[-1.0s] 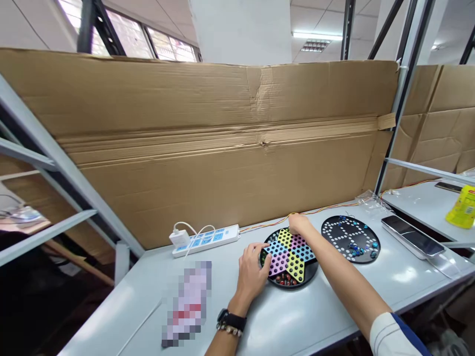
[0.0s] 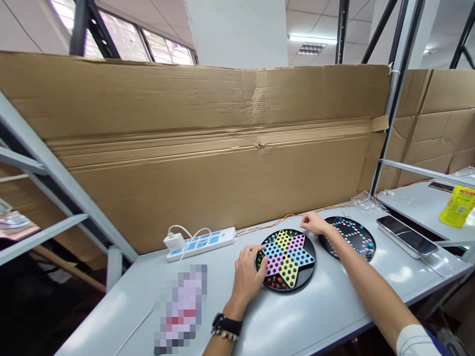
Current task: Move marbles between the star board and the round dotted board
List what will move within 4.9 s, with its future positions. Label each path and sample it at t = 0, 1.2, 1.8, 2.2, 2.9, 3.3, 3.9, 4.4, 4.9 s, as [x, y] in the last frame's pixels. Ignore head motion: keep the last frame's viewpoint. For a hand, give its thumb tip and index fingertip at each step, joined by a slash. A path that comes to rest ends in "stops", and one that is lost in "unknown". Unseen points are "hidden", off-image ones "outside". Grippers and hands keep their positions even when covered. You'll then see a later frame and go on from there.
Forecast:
right hand: [301, 230]/[303, 232] [297, 239]/[291, 238] unknown

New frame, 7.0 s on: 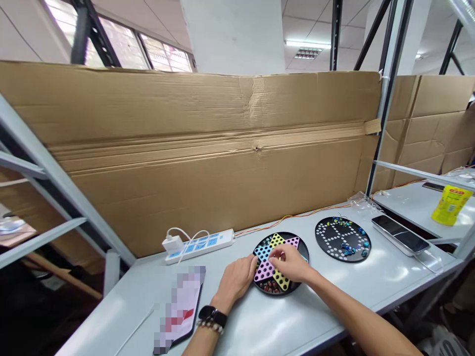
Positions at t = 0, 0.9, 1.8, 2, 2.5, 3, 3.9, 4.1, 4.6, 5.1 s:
left hand: [251, 259]/[253, 270] [269, 246]/[275, 249] [256, 268]/[253, 264] [255, 270]/[250, 262] [254, 266]/[249, 259] [259, 245]/[264, 244] unknown
right hand: [264, 264]/[270, 265] [270, 235]/[275, 244] [283, 229]/[281, 235] [283, 230]/[279, 237] [280, 233]/[277, 239] [271, 244]/[273, 246] [273, 239]/[274, 245] [271, 242]/[270, 250] [272, 243]/[276, 248] [271, 239]/[275, 248]

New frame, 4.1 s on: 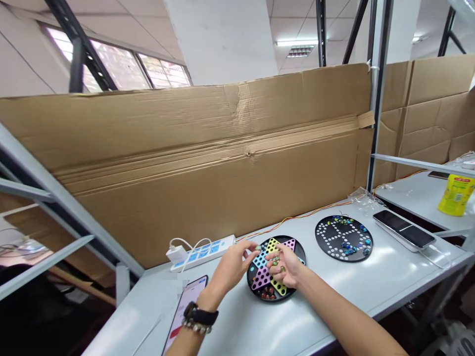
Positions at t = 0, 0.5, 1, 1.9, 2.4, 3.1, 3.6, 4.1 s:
bunch of green marbles: [278, 263] [281, 259] [282, 259] [328, 230] [324, 230] [324, 229] [323, 229] hidden
left hand: [258, 254]/[261, 254] [250, 280]/[254, 278] [253, 270]/[256, 265] [261, 250]/[264, 248] [270, 245]/[264, 239] [270, 238]/[264, 230] [265, 238]/[259, 236] [287, 235]/[291, 233]
right hand: [273, 245]/[272, 253] [273, 247]/[277, 252] [273, 243]/[276, 252] [324, 227]/[322, 233] [320, 227]/[319, 232] [318, 227]/[318, 233] [315, 225]/[318, 230] [289, 230]/[294, 232]

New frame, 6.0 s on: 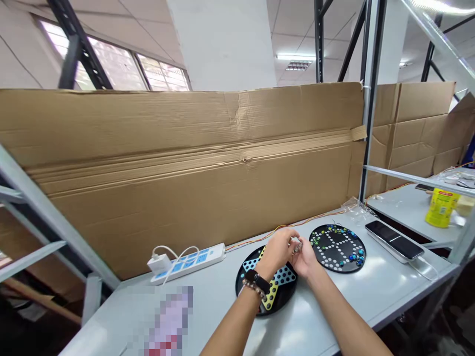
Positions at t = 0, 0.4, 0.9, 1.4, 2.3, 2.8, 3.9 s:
bunch of clear marbles: [296, 245] [298, 247] [299, 245] [323, 239] hidden hidden hidden
left hand: [292, 242]/[298, 239] [270, 251]/[264, 246] [258, 251]/[253, 247] [244, 258]/[249, 257] [307, 253]/[312, 251] [286, 252]/[295, 250] [263, 307]/[270, 308]
right hand: [292, 236]/[295, 237] [299, 235]/[296, 233] [299, 232]/[298, 234] [315, 233]/[316, 234] [340, 231]/[332, 237] [338, 231]/[332, 239] [265, 315]/[265, 316]

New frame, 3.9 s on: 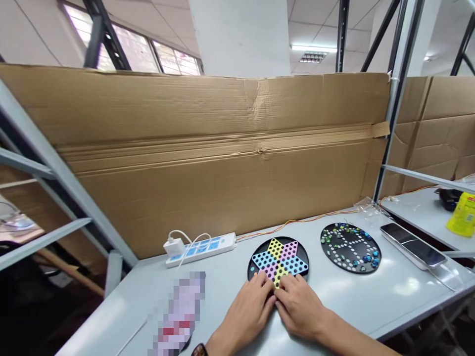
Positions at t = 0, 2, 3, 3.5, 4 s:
bunch of red marbles: hidden [310, 270] [297, 271] stops
right hand: [273, 303]/[273, 304] [305, 253]/[308, 258] [291, 251]/[293, 262] [296, 255]/[300, 256] [296, 251]/[297, 258]

